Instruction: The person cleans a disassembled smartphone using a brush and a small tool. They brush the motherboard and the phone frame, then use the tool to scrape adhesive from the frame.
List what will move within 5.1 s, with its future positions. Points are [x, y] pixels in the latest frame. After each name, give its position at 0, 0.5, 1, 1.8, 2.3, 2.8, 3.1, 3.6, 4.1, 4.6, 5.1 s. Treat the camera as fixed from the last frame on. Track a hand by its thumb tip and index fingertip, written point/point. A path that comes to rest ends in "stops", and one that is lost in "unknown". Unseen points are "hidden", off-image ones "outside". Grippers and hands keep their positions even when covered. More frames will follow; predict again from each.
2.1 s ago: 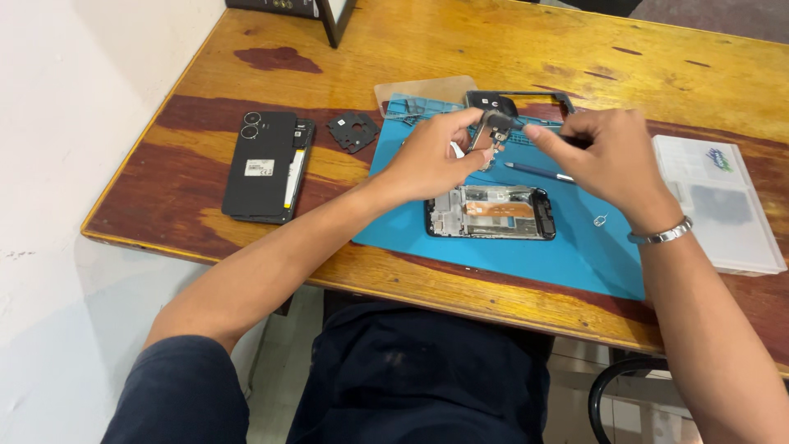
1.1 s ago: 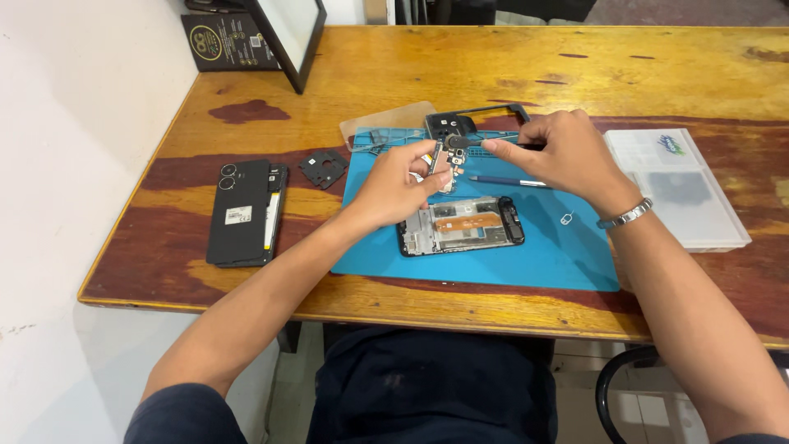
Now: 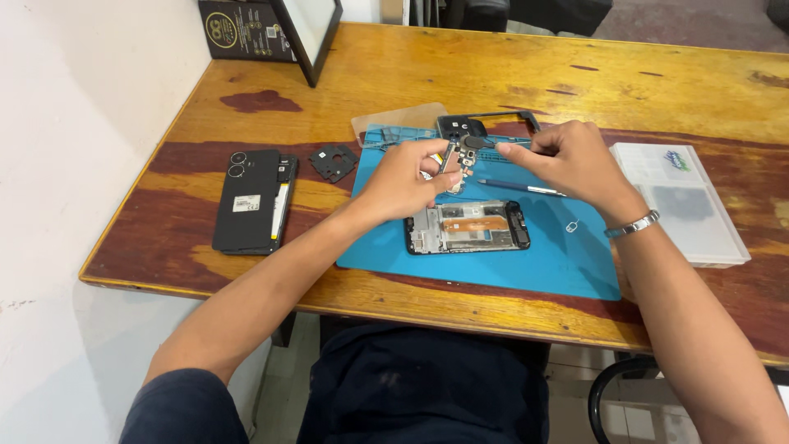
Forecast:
black cleaning brush: [512, 147] [501, 152] [522, 130] [520, 139] [523, 136] [503, 147] [508, 145] [491, 161] [501, 146] [510, 149] [504, 156]
phone motherboard: [459, 164] [459, 169] [452, 154] [451, 155] [453, 157] [460, 167] [457, 166] [458, 161] [453, 144] stops
left hand: [458, 178]/[461, 164] [462, 180]/[464, 167] [455, 168]/[453, 158] [456, 164]/[456, 139] [459, 165]/[458, 142] [464, 173]/[471, 150] [462, 170]/[466, 153] [464, 166]/[470, 151] [462, 161]/[461, 130] [466, 171]/[460, 141] [462, 172]/[462, 138]
right hand: [502, 153]/[542, 179] [495, 158]/[536, 185] [515, 134]/[540, 171] [514, 143]/[541, 169] [518, 138]/[542, 169] [501, 149]/[534, 179] [505, 146]/[535, 175] [488, 163]/[523, 189] [496, 149]/[523, 177] [506, 154]/[535, 180] [501, 161]/[531, 181]

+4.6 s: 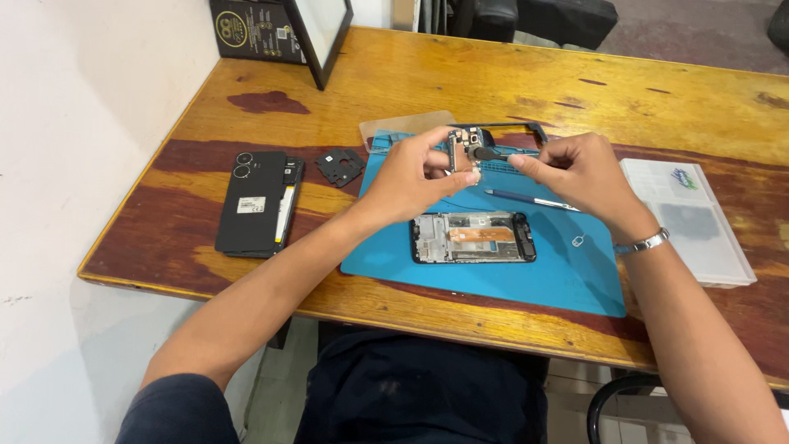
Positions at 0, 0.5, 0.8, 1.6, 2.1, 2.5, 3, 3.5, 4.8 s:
black cleaning brush: [519, 159] [513, 166] [518, 165] [524, 161] [518, 167] [524, 159] [541, 141] [525, 156] [532, 153]
left hand: [475, 180]/[469, 149] [471, 180]/[472, 146] [470, 182]/[467, 167] [469, 185]/[468, 169] [476, 182]/[472, 171] [475, 179]/[476, 163] [472, 168]/[473, 158] [472, 166]/[468, 157] [474, 175]/[472, 171]
right hand: [514, 163]/[543, 191] [510, 171]/[538, 191] [512, 169]/[542, 188] [519, 164]/[538, 178] [515, 171]/[549, 191] [519, 163]/[550, 186] [539, 144]/[561, 173] [525, 158]/[559, 186] [538, 137]/[492, 162]

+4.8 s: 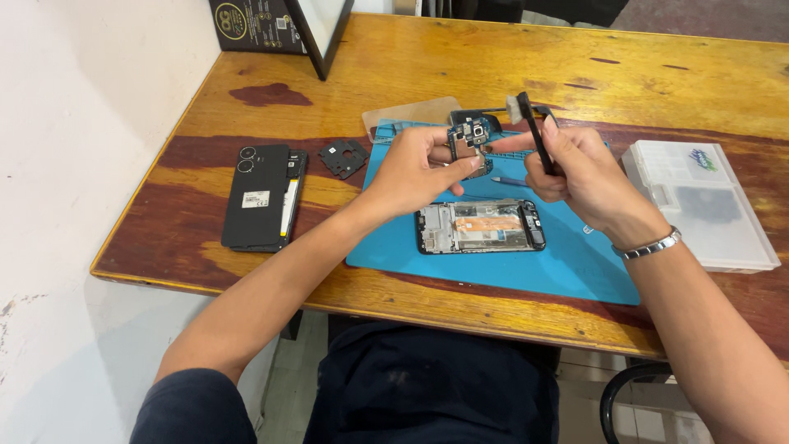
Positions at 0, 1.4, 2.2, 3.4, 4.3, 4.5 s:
black cleaning brush: [539, 138] [539, 147] [550, 154] [541, 151] [481, 208] [495, 211]
phone motherboard: [470, 146] [466, 142] [478, 164] [485, 159] [418, 166] [417, 169]
left hand: [479, 163]/[477, 159] [477, 151]/[480, 156] [471, 179]/[487, 176] [482, 176]/[488, 177] [437, 157]/[417, 165] [437, 159]/[408, 164]
right hand: [545, 121]/[497, 149] [542, 149]/[578, 164] [548, 153]/[580, 169] [541, 153]/[575, 169] [480, 213]/[512, 215] [491, 215]/[526, 218]

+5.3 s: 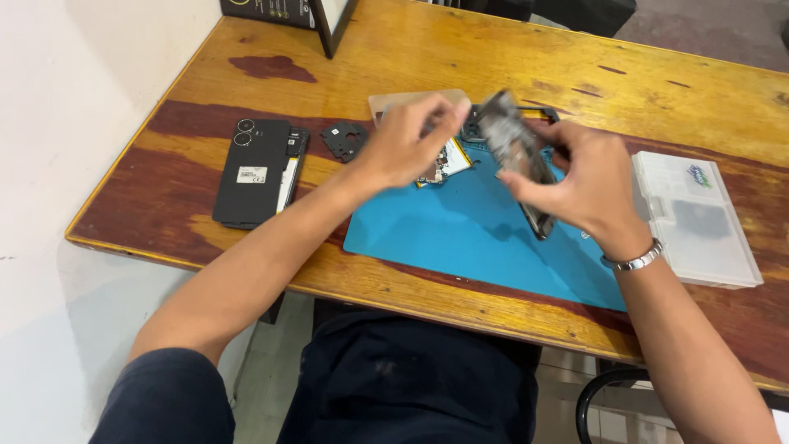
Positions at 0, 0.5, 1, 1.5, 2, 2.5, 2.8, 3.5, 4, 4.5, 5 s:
black cleaning brush: [542, 136] [550, 134] [532, 148] [539, 172] [543, 168] [525, 177] [522, 171] [528, 211] [522, 186] [567, 137] [570, 133]
phone frame with screen and copper strip: [518, 164] [483, 151] [482, 173] [454, 203] [444, 205] [443, 204] [440, 204] [449, 203] [457, 193] [483, 169] [498, 151]
left hand: [467, 115]/[457, 123] [495, 163]/[506, 152] [503, 169]/[512, 166] [487, 194]/[484, 210] [475, 190]/[469, 207] [474, 193]/[465, 209] [470, 194]/[466, 208] [478, 192]/[468, 215] [482, 164]/[487, 191] [481, 173]/[499, 171] [506, 166]/[517, 157]
right hand: [504, 179]/[537, 143] [559, 118]/[557, 151] [532, 148]/[547, 176] [537, 176]/[568, 191] [537, 173]/[573, 183] [527, 180]/[562, 184] [524, 175]/[561, 181] [529, 219]/[574, 214] [526, 193]/[563, 201] [563, 133]/[567, 172] [541, 156]/[545, 155]

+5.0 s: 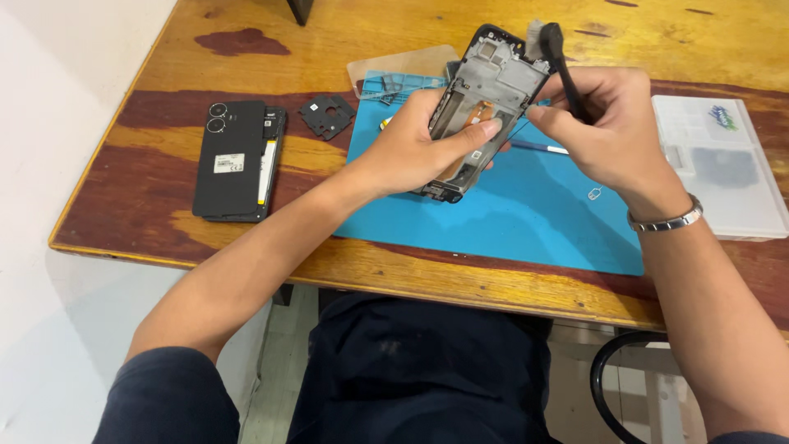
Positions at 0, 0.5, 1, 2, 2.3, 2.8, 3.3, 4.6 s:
black cleaning brush: [568, 84] [569, 87] [560, 93] [541, 92] [539, 100] [534, 105] [533, 123] [518, 141]
phone frame with screen and copper strip: [483, 113] [486, 115] [486, 118] [502, 113] [506, 110] [506, 113] [513, 118] [516, 113]
left hand: [495, 130]/[509, 118] [498, 135]/[501, 131] [498, 135]/[500, 132] [492, 144]/[504, 96] [489, 156]/[504, 104] [503, 161]/[510, 90] [511, 168]/[510, 98] [508, 163]/[510, 97]
right hand: [536, 114]/[541, 112] [535, 107]/[536, 118] [517, 106]/[541, 103] [512, 98]/[554, 62] [510, 109]/[548, 73] [505, 115]/[543, 75] [511, 137]/[536, 72] [509, 150]/[527, 68]

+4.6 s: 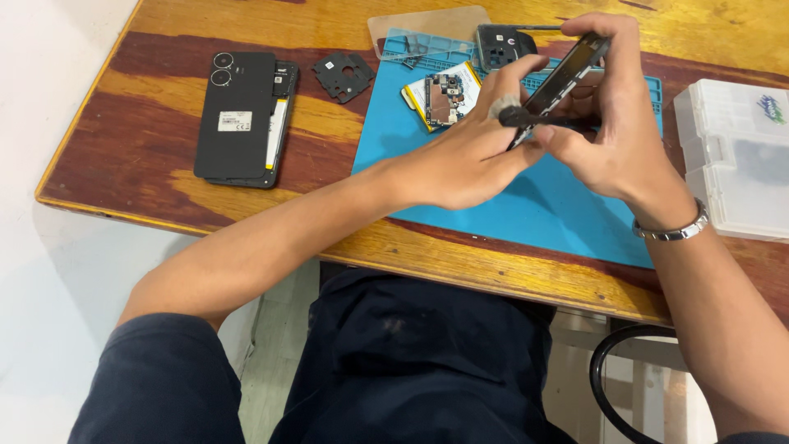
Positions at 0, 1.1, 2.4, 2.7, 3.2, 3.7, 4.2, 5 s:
black cleaning brush: [557, 122] [557, 122] [563, 107] [573, 93] [595, 87] [600, 88] stops
phone frame with screen and copper strip: [557, 90] [557, 92] [539, 84] [511, 91] stops
left hand: [542, 145]/[552, 71] [540, 150]/[552, 99] [543, 139]/[525, 51] [534, 141]/[492, 37] [529, 142]/[496, 39] [535, 139]/[498, 40] [536, 139]/[495, 39] [522, 144]/[494, 42]
right hand: [545, 131]/[579, 38] [547, 128]/[573, 41] [552, 115]/[600, 31] [537, 123]/[531, 120] [523, 119]/[525, 121] [522, 118]/[523, 120] [524, 117]/[525, 120] [524, 121]/[529, 128]

